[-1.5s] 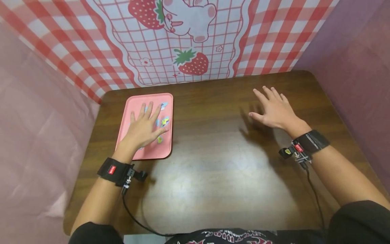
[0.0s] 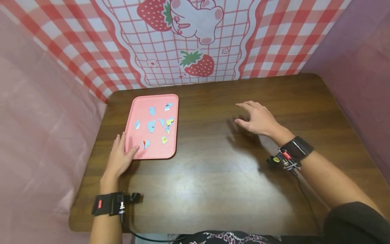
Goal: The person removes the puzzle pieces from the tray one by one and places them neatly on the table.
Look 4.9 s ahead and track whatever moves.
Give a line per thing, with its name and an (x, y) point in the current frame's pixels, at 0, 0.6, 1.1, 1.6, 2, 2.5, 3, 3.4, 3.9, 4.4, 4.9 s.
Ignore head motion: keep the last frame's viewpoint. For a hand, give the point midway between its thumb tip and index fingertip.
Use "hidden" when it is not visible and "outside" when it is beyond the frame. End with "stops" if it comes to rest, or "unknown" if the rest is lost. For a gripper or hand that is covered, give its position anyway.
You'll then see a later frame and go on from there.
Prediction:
left hand: (135, 138) (136, 145) stops
right hand: (239, 113) (223, 115) (206, 117) (191, 118) (183, 119) (177, 121) (174, 120) (174, 124) (171, 120) (169, 119) (177, 112)

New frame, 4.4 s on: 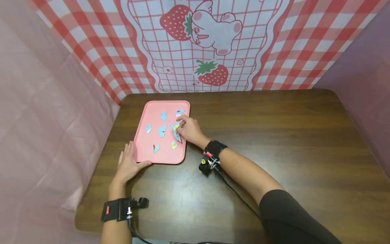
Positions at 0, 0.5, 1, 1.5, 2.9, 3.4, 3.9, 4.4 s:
large blue and yellow puzzle piece: (177, 129) (183, 124) (190, 120) (199, 116) (202, 118) stops
right hand: (180, 125) (188, 118) (195, 115) (204, 112) (208, 113) (209, 115) (210, 112) (209, 111)

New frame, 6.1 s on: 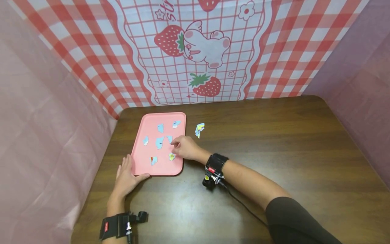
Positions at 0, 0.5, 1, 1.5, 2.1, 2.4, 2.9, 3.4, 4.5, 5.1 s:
small yellow puzzle piece: (172, 157) (172, 157) (171, 156) (171, 156) (171, 157) (170, 156) (176, 143) (184, 139) (205, 129) (211, 127)
right hand: (176, 148) (175, 153) (175, 155) (175, 156) (175, 155) (174, 155) (179, 145) (188, 139) (209, 127) (215, 126)

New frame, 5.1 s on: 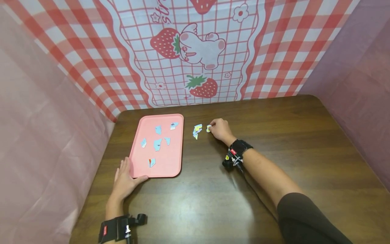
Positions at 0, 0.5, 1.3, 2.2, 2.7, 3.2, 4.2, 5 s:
right hand: (212, 127) (214, 127) (214, 126) (205, 124) (192, 126) (183, 131) (174, 137) (172, 142)

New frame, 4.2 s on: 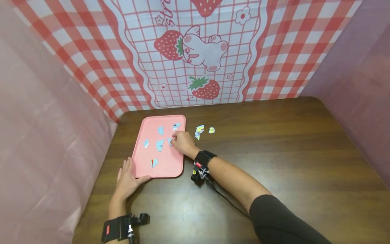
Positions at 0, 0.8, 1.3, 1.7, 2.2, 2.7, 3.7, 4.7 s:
light blue triangular puzzle piece: (170, 141) (170, 140) (170, 141) (170, 140) (170, 138) (177, 135) (204, 133) (221, 129)
right hand: (176, 138) (175, 143) (174, 141) (174, 139) (174, 137) (183, 135) (207, 130) (225, 127)

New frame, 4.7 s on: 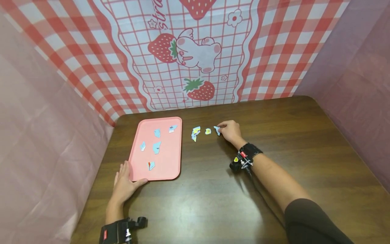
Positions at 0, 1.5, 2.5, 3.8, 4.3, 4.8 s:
right hand: (221, 127) (223, 128) (212, 124) (188, 122) (183, 124) (182, 123)

